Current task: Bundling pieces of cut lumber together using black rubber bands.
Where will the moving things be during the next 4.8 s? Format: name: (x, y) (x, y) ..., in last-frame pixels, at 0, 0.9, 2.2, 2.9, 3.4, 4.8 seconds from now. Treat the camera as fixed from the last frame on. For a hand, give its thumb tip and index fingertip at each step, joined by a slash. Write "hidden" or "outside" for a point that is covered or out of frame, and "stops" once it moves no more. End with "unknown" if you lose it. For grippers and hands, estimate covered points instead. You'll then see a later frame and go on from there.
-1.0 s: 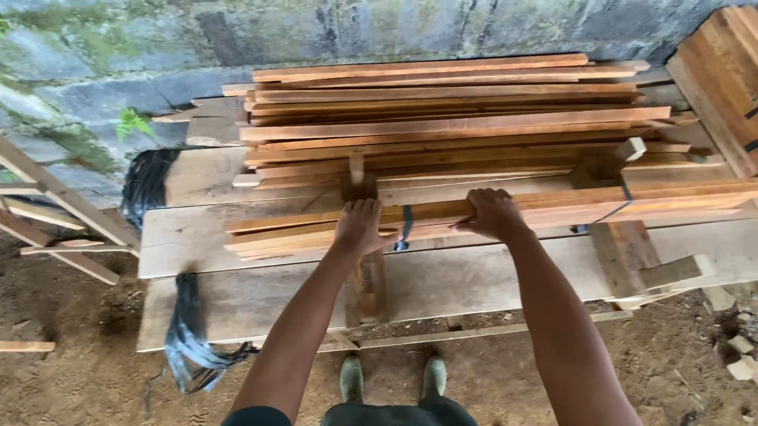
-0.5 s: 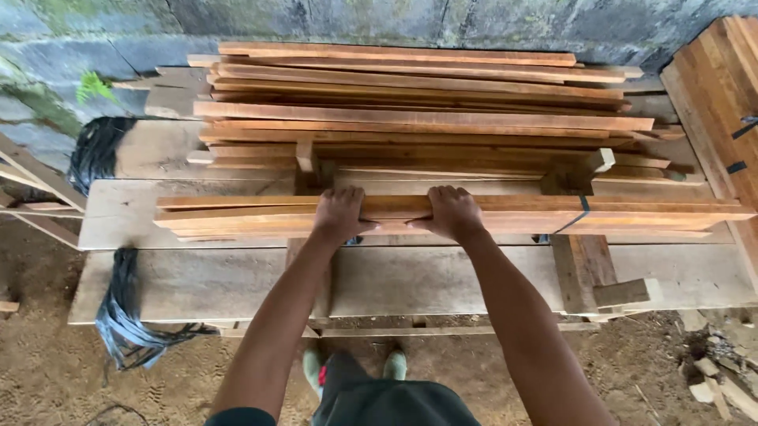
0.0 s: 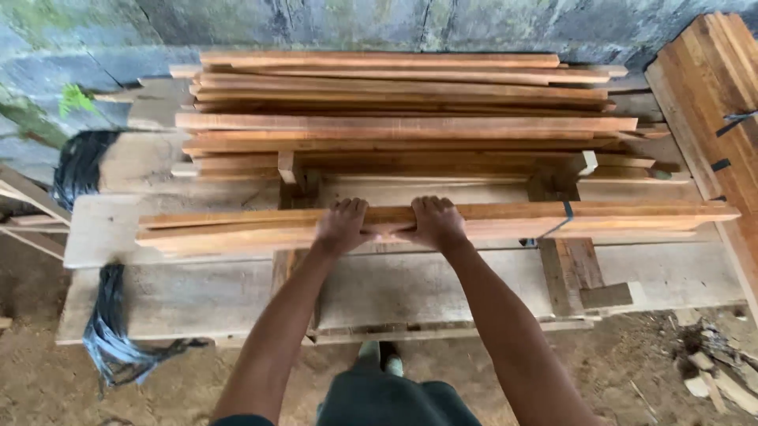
bundle of wooden slats tied with two black bands: (429, 221) (429, 226) (439, 227) (438, 251) (431, 235) (431, 236)
left hand: (371, 234)/(362, 208) (398, 240)/(383, 212) (397, 241)/(379, 216) (404, 256)/(382, 230) (395, 233)/(379, 206) (353, 259)/(379, 226)
right hand: (400, 235)/(418, 207) (440, 239)/(447, 207) (497, 237)/(520, 213) (502, 249)/(514, 223) (491, 223)/(512, 199) (516, 256)/(505, 221)

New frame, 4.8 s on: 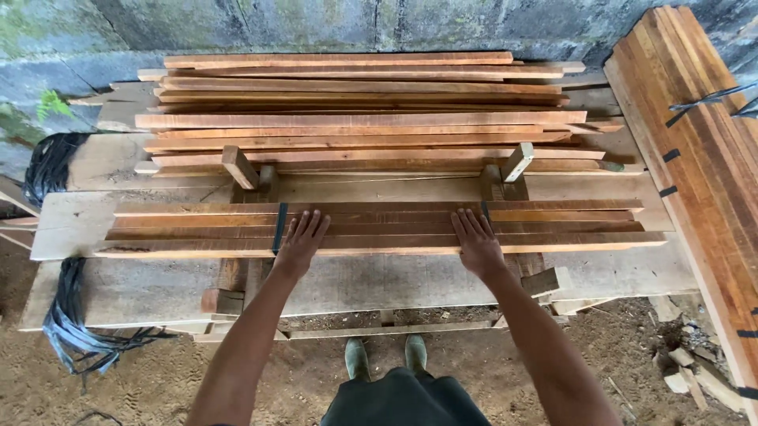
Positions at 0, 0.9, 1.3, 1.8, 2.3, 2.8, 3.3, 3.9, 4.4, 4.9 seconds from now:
bundle of wooden slats tied with two black bands: (381, 227) (383, 203) (381, 202) (380, 201) (380, 200) (380, 200) (385, 220) (378, 217) (381, 210) (380, 212)
left hand: (307, 250)/(329, 217) (321, 223)/(322, 185) (381, 206)/(379, 190) (314, 218)/(312, 190) (340, 212)/(319, 193) (339, 212)/(315, 195) (339, 229)/(317, 214) (335, 212)/(320, 192) (342, 207)/(325, 185) (342, 213)/(330, 189)
right hand: (466, 246)/(453, 212) (458, 219)/(462, 181) (389, 216)/(390, 190) (458, 215)/(459, 185) (443, 211)/(462, 188) (439, 208)/(460, 189) (445, 230)/(467, 214) (442, 216)/(456, 197) (434, 199)/(449, 173) (434, 201)/(449, 178)

